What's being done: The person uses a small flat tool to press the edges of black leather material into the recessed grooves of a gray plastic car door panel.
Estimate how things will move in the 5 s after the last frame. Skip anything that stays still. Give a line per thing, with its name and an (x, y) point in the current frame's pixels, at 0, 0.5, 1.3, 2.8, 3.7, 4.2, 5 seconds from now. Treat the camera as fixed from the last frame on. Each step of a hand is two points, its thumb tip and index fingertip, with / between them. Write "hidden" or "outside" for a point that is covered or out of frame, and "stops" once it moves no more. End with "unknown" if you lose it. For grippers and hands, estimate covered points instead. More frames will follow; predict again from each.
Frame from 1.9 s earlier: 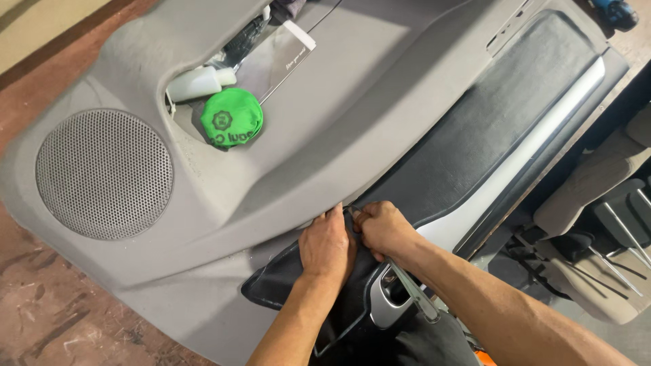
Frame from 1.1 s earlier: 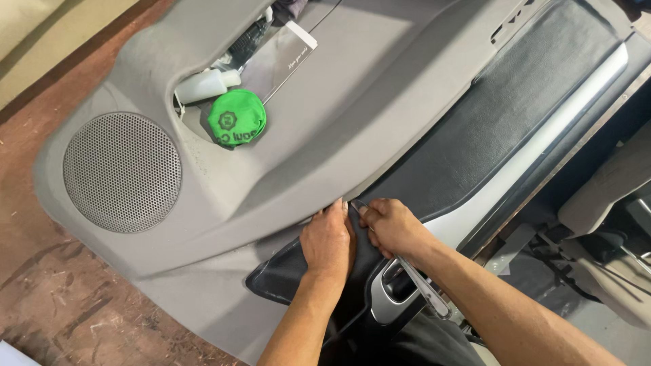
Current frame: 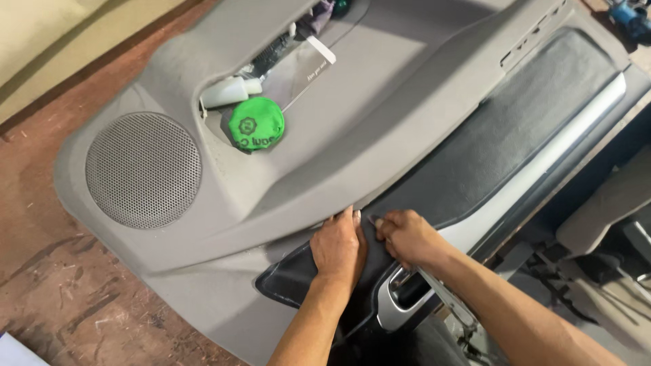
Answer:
flat metal tool: (429, 280) (428, 273) (420, 267) (413, 283) (416, 279) (425, 283) (419, 274)
left hand: (358, 215)/(353, 206) (360, 214)/(353, 205) (358, 217)/(353, 206) (346, 246)/(341, 206) (353, 236)/(351, 198) (345, 238)/(346, 203) (364, 259)/(354, 227)
right hand: (379, 219)/(381, 239) (378, 211)/(378, 230) (369, 207)/(372, 224) (367, 217)/(370, 238) (368, 212)/(370, 230) (380, 224)/(379, 242) (366, 215)/(367, 233)

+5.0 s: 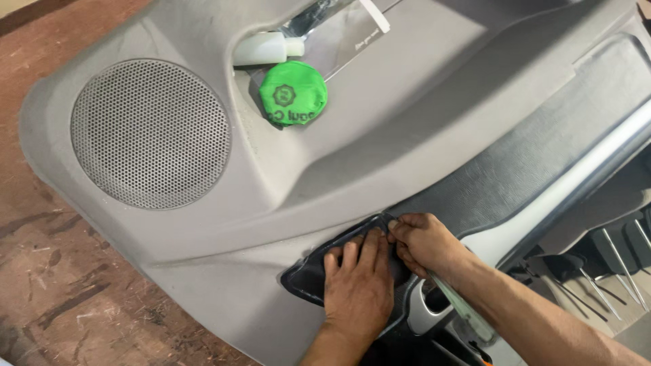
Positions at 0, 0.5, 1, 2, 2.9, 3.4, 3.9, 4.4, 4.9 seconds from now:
flat metal tool: (448, 292) (450, 306) (437, 296) (433, 289) (417, 297) (412, 311) (402, 294) (399, 297) (397, 302)
left hand: (387, 269)/(379, 233) (382, 266)/(367, 233) (381, 265)/(367, 233) (374, 267)/(360, 236) (366, 268)/(349, 236) (360, 275)/(339, 239) (350, 274)/(335, 242) (343, 278)/(327, 244) (330, 284)/(313, 248)
right hand: (392, 222)/(391, 241) (398, 237)/(396, 258) (380, 224)/(378, 247) (373, 224)/(378, 247) (360, 226)/(361, 251) (357, 240)/(360, 264) (345, 228)/(349, 255) (337, 232)/(342, 257) (345, 249)/(342, 268)

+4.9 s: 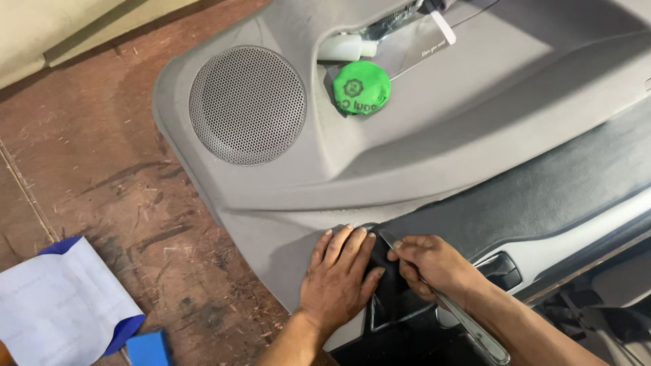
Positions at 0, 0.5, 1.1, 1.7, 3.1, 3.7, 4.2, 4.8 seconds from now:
flat metal tool: (446, 302) (426, 286) (421, 291) (422, 284) (470, 282) (473, 285) (477, 285) (487, 289)
left hand: (381, 273)/(369, 237) (379, 270)/(368, 236) (370, 268)/(351, 231) (373, 278)/(354, 239) (402, 257)/(386, 224) (412, 248)/(404, 211) stops
right hand: (399, 243)/(393, 261) (382, 227)/(379, 247) (376, 231)/(373, 253) (369, 235)/(370, 256) (425, 214)/(423, 235) (428, 217)/(426, 237) (436, 216)/(431, 237) (438, 219)/(433, 238)

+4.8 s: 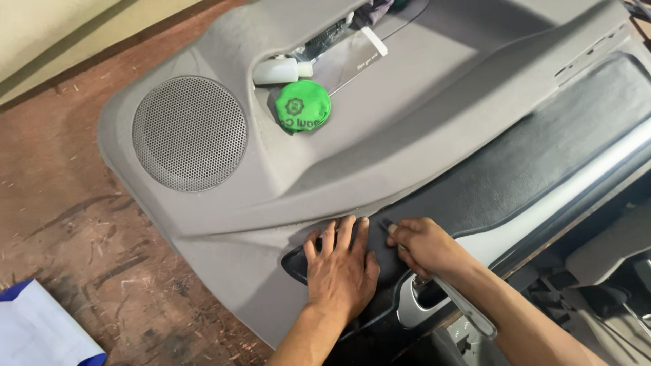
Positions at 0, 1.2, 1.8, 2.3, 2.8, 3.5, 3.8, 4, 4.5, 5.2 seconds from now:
flat metal tool: (444, 287) (440, 280) (437, 274) (443, 274) (439, 272) (441, 271) (443, 269) (448, 275) (441, 265) (445, 267)
right hand: (392, 225)/(391, 244) (395, 219)/(394, 239) (389, 209)/(391, 230) (396, 211)/(399, 231) (393, 209)/(396, 229) (390, 207)/(393, 228) (393, 213)/(395, 234) (401, 213)/(401, 231) (392, 204)/(396, 225) (392, 209)/(394, 231)

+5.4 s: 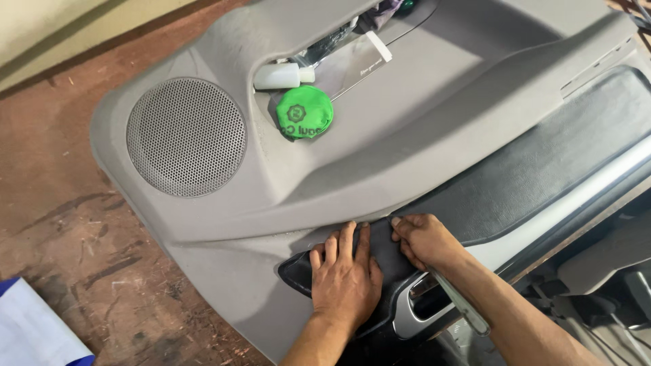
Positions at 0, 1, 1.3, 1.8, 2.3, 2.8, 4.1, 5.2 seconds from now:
flat metal tool: (444, 284) (448, 272) (449, 274) (445, 289) (433, 290) (440, 297) (435, 289) (418, 285)
left hand: (373, 263)/(363, 227) (373, 261)/(362, 225) (372, 260)/(361, 225) (371, 264)/(360, 226) (374, 261)/(362, 225) (372, 260)/(362, 225) (369, 260)/(359, 225) (366, 248)/(370, 201)

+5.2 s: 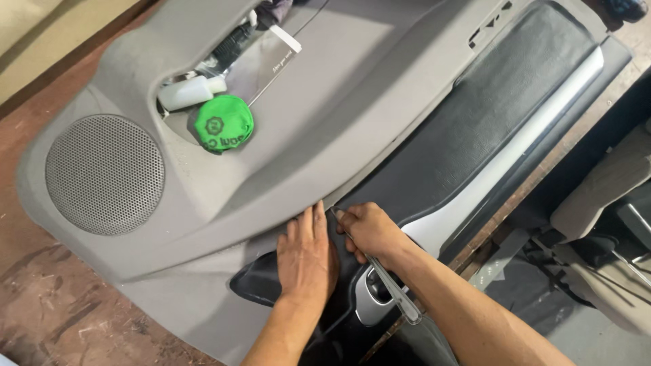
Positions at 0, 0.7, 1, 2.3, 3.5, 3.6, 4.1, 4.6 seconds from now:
flat metal tool: (380, 271) (405, 275) (389, 264) (388, 263) (368, 250) (346, 259) (288, 254) (295, 246)
left hand: (324, 246)/(315, 198) (324, 225)/(314, 200) (322, 222)/(318, 199) (326, 219)/(322, 202) (266, 282)/(249, 256) (266, 281)/(246, 256) (252, 287)/(220, 261) (168, 292)/(137, 295)
right hand: (338, 213)/(339, 233) (353, 216)/(359, 238) (338, 208)/(345, 230) (343, 201)/(347, 221) (365, 256)/(371, 251) (346, 275)/(355, 256) (296, 271)/(284, 241) (296, 256)/(307, 246)

